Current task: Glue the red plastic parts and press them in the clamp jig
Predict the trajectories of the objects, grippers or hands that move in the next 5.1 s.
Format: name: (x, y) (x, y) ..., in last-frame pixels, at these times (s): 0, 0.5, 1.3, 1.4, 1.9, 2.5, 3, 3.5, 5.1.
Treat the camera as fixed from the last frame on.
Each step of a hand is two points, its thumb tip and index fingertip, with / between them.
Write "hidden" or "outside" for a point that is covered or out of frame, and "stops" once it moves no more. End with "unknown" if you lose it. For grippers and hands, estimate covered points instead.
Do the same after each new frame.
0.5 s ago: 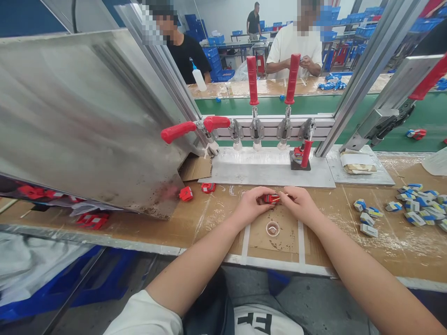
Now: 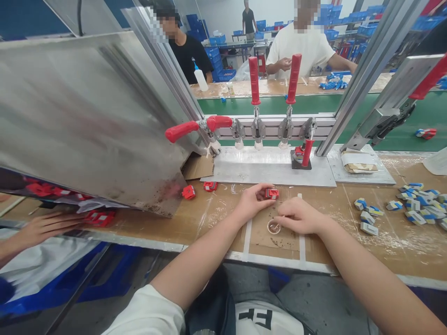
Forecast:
red plastic housing: (272, 194) (266, 183) (335, 220) (341, 220) (346, 239) (384, 210) (367, 163) (361, 150) (366, 154)
large red-handled press lever: (430, 79) (430, 79) (430, 79) (430, 79) (430, 79) (430, 79) (430, 79) outside (384, 153)
blue, yellow and white insert: (369, 229) (378, 231) (373, 249) (378, 247) hidden hidden hidden hidden hidden
left hand: (276, 202)/(274, 189) (270, 190)/(263, 173) (350, 245)/(344, 211) (360, 247)/(350, 214) (375, 241)/(361, 234) (418, 205)/(381, 211) (387, 179)/(381, 164) (369, 159)/(363, 148) (224, 193)/(221, 190)
right hand: (275, 218)/(293, 223) (362, 223)/(366, 219) (344, 245)/(346, 242) (350, 246)/(347, 235) (386, 261)/(364, 239) (384, 219)/(411, 191) unknown

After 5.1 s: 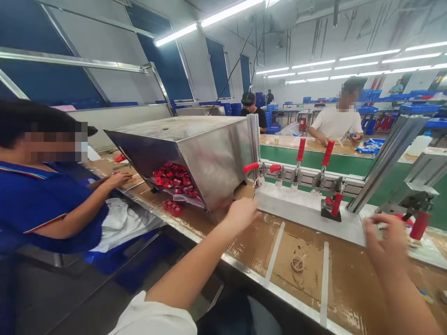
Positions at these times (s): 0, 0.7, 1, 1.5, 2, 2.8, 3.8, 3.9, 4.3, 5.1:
thin glue applicator stick: hidden (301, 256) (316, 228) (313, 228) (314, 229) (303, 255) (312, 228) (312, 229) (315, 231) (300, 255)
left hand: (261, 215)/(260, 212) (311, 238)/(314, 229) (310, 241)/(313, 226) (309, 241)/(313, 227) (308, 241)/(312, 227) (308, 238)/(309, 226) (309, 238)/(309, 227) (309, 238)/(309, 227) (308, 238)/(308, 225) (312, 234)/(308, 218)
right hand: (366, 222)/(362, 223) (302, 257)/(315, 262) (319, 223)/(330, 236) (316, 224)/(325, 234) (319, 227)/(331, 236) (304, 257)/(317, 258) (314, 224)/(323, 236) (315, 225)/(323, 236) (319, 228)/(330, 236) (382, 258)/(391, 271)

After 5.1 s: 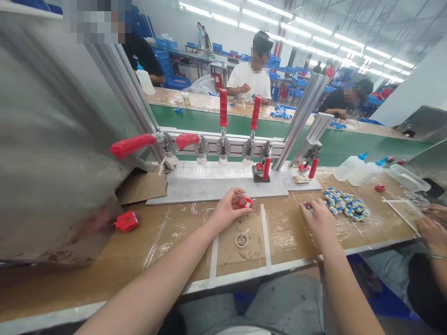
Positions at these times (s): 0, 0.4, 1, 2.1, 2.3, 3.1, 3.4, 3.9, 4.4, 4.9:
red plastic housing: (244, 202) (242, 200) (242, 200) (256, 191) (253, 182) (262, 173) (260, 167) stops
small red-handled toggle clamp lever: (267, 168) (267, 168) (267, 168) (267, 168) (267, 169) (281, 156) (282, 152) (277, 160) (272, 164) (272, 163)
blue, yellow and white insert: (309, 210) (298, 215) (255, 200) hidden hidden hidden hidden hidden hidden hidden
left hand: (251, 210)/(244, 195) (249, 209)/(247, 194) (247, 208)/(245, 192) (259, 201)/(256, 189) (256, 192)/(254, 182) (263, 178)/(262, 170) (263, 173)/(261, 164) stops
right hand: (300, 204)/(303, 209) (296, 216)/(298, 213) (254, 205)/(251, 199) (264, 186)/(263, 189) (271, 173)/(270, 180) (289, 158)/(278, 152) (290, 149)/(280, 148) (282, 163)/(278, 165) (275, 173)/(269, 175) (274, 175)/(269, 177)

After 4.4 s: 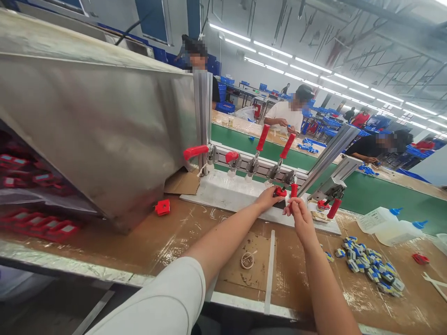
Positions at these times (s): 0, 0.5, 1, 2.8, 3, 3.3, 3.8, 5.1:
red plastic housing: (322, 205) (322, 205) (322, 205) hidden (355, 202) stops
red plastic housing: (163, 207) (163, 207) (163, 207) (170, 213) (188, 223) (253, 212) (259, 219) (258, 227)
thin glue applicator stick: (251, 255) (251, 255) (251, 255) (251, 255) (251, 255) (251, 255) (252, 256) (271, 223)
left hand: (284, 198)/(282, 191) (284, 198)/(283, 191) (284, 198)/(283, 191) (173, 217)/(176, 207) (196, 228)/(200, 212) (257, 223)/(255, 209) (265, 230)/(267, 212) (260, 237)/(265, 225)

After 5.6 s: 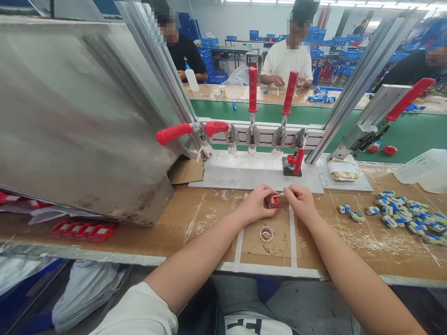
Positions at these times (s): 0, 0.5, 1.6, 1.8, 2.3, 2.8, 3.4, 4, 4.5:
red plastic housing: (272, 201) (270, 198) (270, 197) (270, 197) (271, 197) (271, 198) (272, 197) (272, 198) (271, 192)
thin glue applicator stick: (281, 195) (280, 197) (280, 193) (280, 194) (270, 232) (282, 194) (279, 197) (280, 192) (269, 227)
left hand: (275, 210)/(279, 198) (273, 207)/(278, 194) (276, 208)/(278, 193) (276, 208)/(277, 193) (275, 207)/(278, 192) (275, 207)/(278, 193) (276, 207)/(278, 194) (275, 207)/(279, 194) (278, 202)/(276, 188)
right hand: (285, 189)/(296, 200) (286, 194)/(298, 202) (283, 186)/(292, 200) (282, 188)/(292, 202) (273, 228)/(288, 230) (287, 189)/(297, 201) (282, 192)/(295, 202) (287, 192)/(300, 204) (286, 206)/(294, 211)

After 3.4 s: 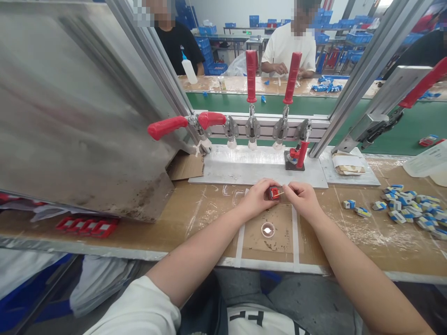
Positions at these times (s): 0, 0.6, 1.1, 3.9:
red plastic housing: (273, 193) (274, 194) (274, 187) (360, 159)
thin glue applicator stick: (281, 193) (282, 187) (271, 223) hidden
left hand: (277, 202)/(279, 189) (277, 202)/(281, 189) (280, 198)/(277, 183) (355, 167)/(355, 159)
right hand: (284, 188)/(297, 198) (289, 187)/(302, 199) (288, 202)/(296, 206) unknown

